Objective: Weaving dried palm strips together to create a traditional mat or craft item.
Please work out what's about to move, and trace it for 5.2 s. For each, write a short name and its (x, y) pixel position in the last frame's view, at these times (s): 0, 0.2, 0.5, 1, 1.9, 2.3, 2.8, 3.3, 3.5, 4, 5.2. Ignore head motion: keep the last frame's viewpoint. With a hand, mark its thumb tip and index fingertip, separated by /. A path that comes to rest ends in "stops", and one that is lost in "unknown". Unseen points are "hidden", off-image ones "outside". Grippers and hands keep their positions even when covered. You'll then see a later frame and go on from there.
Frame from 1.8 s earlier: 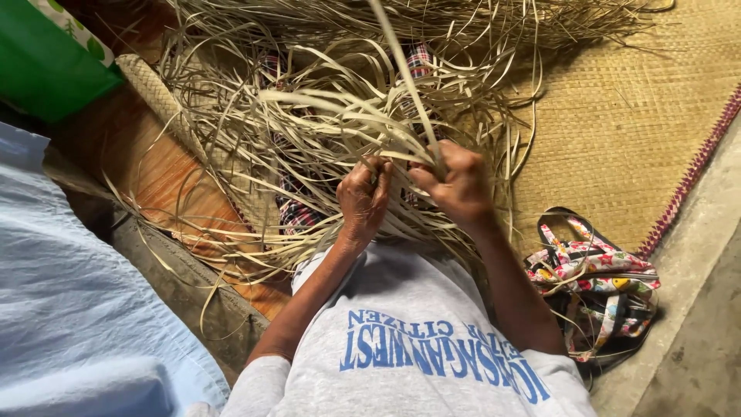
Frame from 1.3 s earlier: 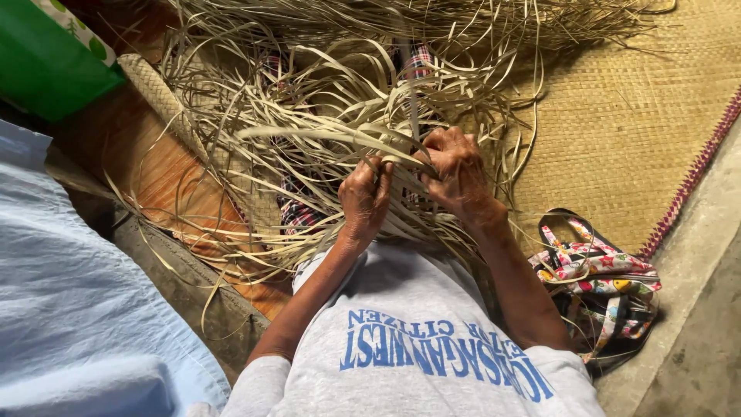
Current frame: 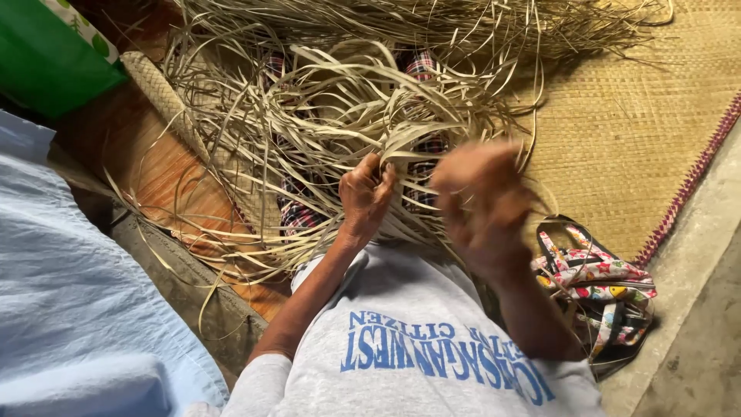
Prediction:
partly woven palm strip piece: (391, 191) (390, 195) (387, 195) (380, 195) (385, 192) (388, 194) (388, 196) (386, 192) (381, 191) stops
left hand: (395, 164)/(389, 173) (393, 166)/(380, 162) (386, 162)/(385, 152) outside (8, 30)/(26, 26) (386, 170)/(373, 173) (398, 158)/(392, 175) (364, 178)/(344, 170) (254, 192)/(272, 171) (201, 205)/(146, 211) (374, 180)/(375, 186)
right hand: (433, 173)/(452, 160) (377, 212)/(396, 169) (376, 217)/(392, 166) (438, 248)/(433, 231) (446, 178)/(432, 160) (439, 153)/(422, 147) (393, 184)/(380, 183) (258, 237)/(261, 238) (299, 228)/(282, 206) (374, 180)/(393, 133) (392, 163)/(387, 161)

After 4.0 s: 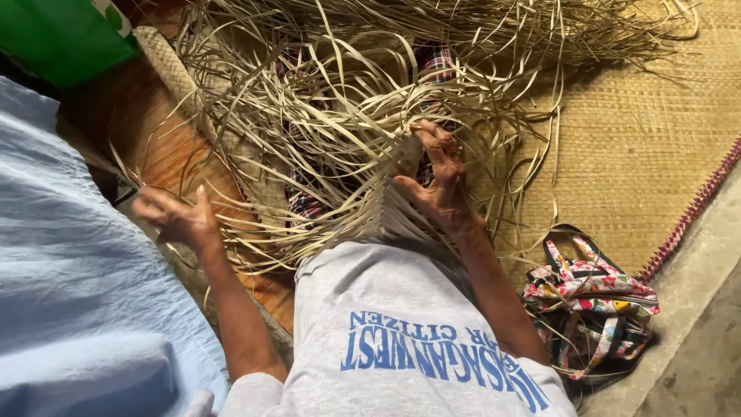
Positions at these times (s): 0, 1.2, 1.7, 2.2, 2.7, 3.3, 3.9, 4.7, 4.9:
left hand: (203, 189)/(147, 192) (387, 177)/(388, 183) (389, 181)/(389, 184) (389, 174)/(390, 183) (391, 173)/(392, 179) (396, 171)/(394, 179) (395, 169)/(394, 175) (395, 166)/(398, 173) (398, 162)/(398, 171)
right hand: (387, 176)/(411, 129) (408, 161)/(403, 158) (378, 172)/(383, 175) (436, 199)/(432, 197) (413, 187)/(407, 182) (409, 185)/(406, 189) (410, 152)/(406, 151) (418, 187)/(421, 187) (418, 200)/(419, 197)

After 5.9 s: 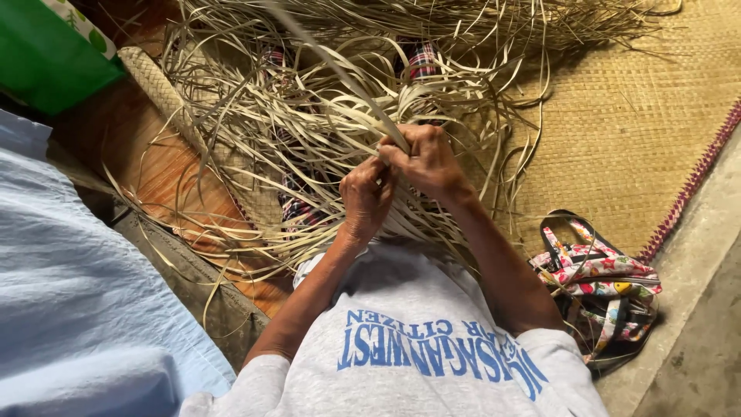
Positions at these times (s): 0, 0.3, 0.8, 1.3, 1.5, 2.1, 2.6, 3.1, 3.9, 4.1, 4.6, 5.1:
partly woven palm strip piece: (394, 195) (394, 193) (391, 194) (388, 192) (385, 192) (390, 190) (390, 195) (387, 196) (381, 197) (383, 195) (378, 200) (382, 195)
left hand: (395, 162)/(388, 175) (394, 159)/(383, 169) (392, 162)/(384, 173) (386, 157)/(378, 168) (391, 160)/(383, 168) (398, 158)/(384, 151) (394, 161)/(377, 160) (392, 170)/(386, 160) (374, 130)/(376, 151) (337, 155)/(329, 145) (335, 197)/(329, 201) (127, 213)/(129, 208)
right hand: (386, 151)/(386, 157) (402, 143)/(410, 142) (390, 163)/(404, 167) (414, 190)/(417, 193) (479, 202)/(474, 175) (642, 151)/(702, 139) (424, 207)/(417, 184) (399, 174)/(405, 161) (517, 133)/(511, 127) (482, 153)/(472, 152) (566, 146)/(561, 146) (538, 158)/(535, 153)

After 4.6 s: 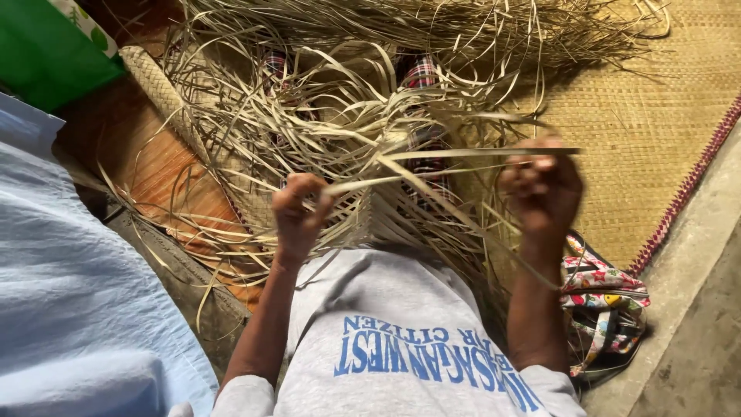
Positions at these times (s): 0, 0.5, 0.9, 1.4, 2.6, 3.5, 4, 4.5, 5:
left hand: (337, 195)/(331, 199) (120, 206)/(123, 201) (180, 187)/(156, 187) (376, 164)/(371, 167) (396, 172)/(400, 174) (395, 180)/(396, 187) (390, 177)/(392, 182) (387, 174)/(387, 177) (384, 167)/(385, 178)
right hand: (564, 153)/(559, 152) (536, 163)/(534, 158) (409, 213)/(413, 183) (390, 199)/(400, 182) (412, 175)/(406, 174) (382, 160)/(385, 170) (406, 219)/(406, 221) unknown

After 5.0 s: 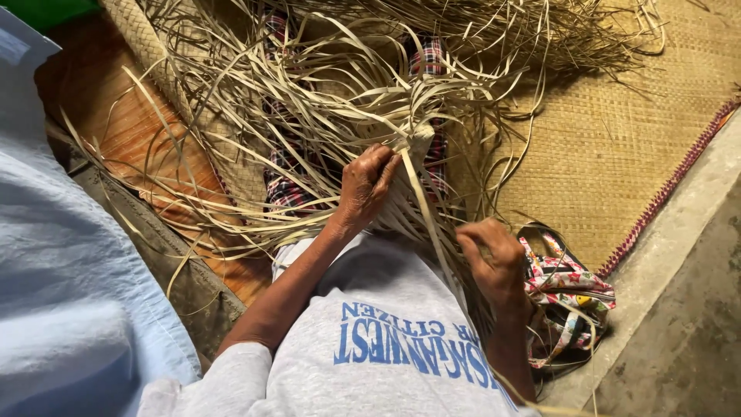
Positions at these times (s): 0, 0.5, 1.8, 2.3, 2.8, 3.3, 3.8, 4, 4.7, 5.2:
partly woven palm strip piece: (396, 192) (398, 189) (404, 188) stops
right hand: (459, 236)/(458, 237) (411, 173)/(415, 175) (405, 146)/(412, 133) (402, 151)/(405, 149) (442, 166)/(441, 169) (444, 176)/(438, 180) (470, 165)/(467, 156) (423, 176)/(423, 182) (424, 145)/(425, 137) (400, 135)/(406, 138)

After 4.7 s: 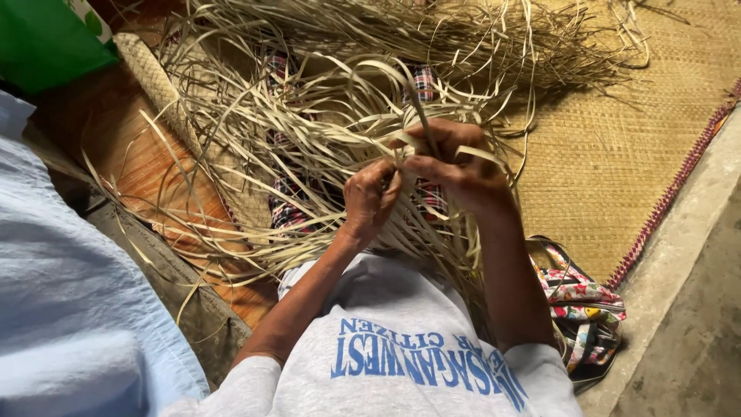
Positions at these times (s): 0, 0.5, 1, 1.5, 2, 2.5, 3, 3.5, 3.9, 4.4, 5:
partly woven palm strip piece: (399, 204) (399, 203) (393, 202) (390, 200) (391, 200) (388, 200) (376, 195) (380, 195) (372, 198) (383, 199) (389, 202)
left hand: (399, 167)/(390, 180) (398, 171)/(390, 178) (396, 168)/(390, 178) (391, 162)/(386, 173) (395, 160)/(383, 165) (388, 158)/(386, 150) (382, 90)/(376, 89) (337, 11)/outside (299, 39)/(309, 44) (333, 151)/(333, 151) (398, 170)/(385, 184)
right hand: (404, 159)/(404, 152) (386, 153)/(392, 155) (428, 161)/(428, 161) (498, 195)/(500, 182) (555, 233)/(558, 262) (374, 225)/(406, 170) (374, 226)/(403, 183) (407, 207)/(414, 171) (399, 219)/(396, 193) (412, 231)/(401, 206) (403, 225)/(402, 198)

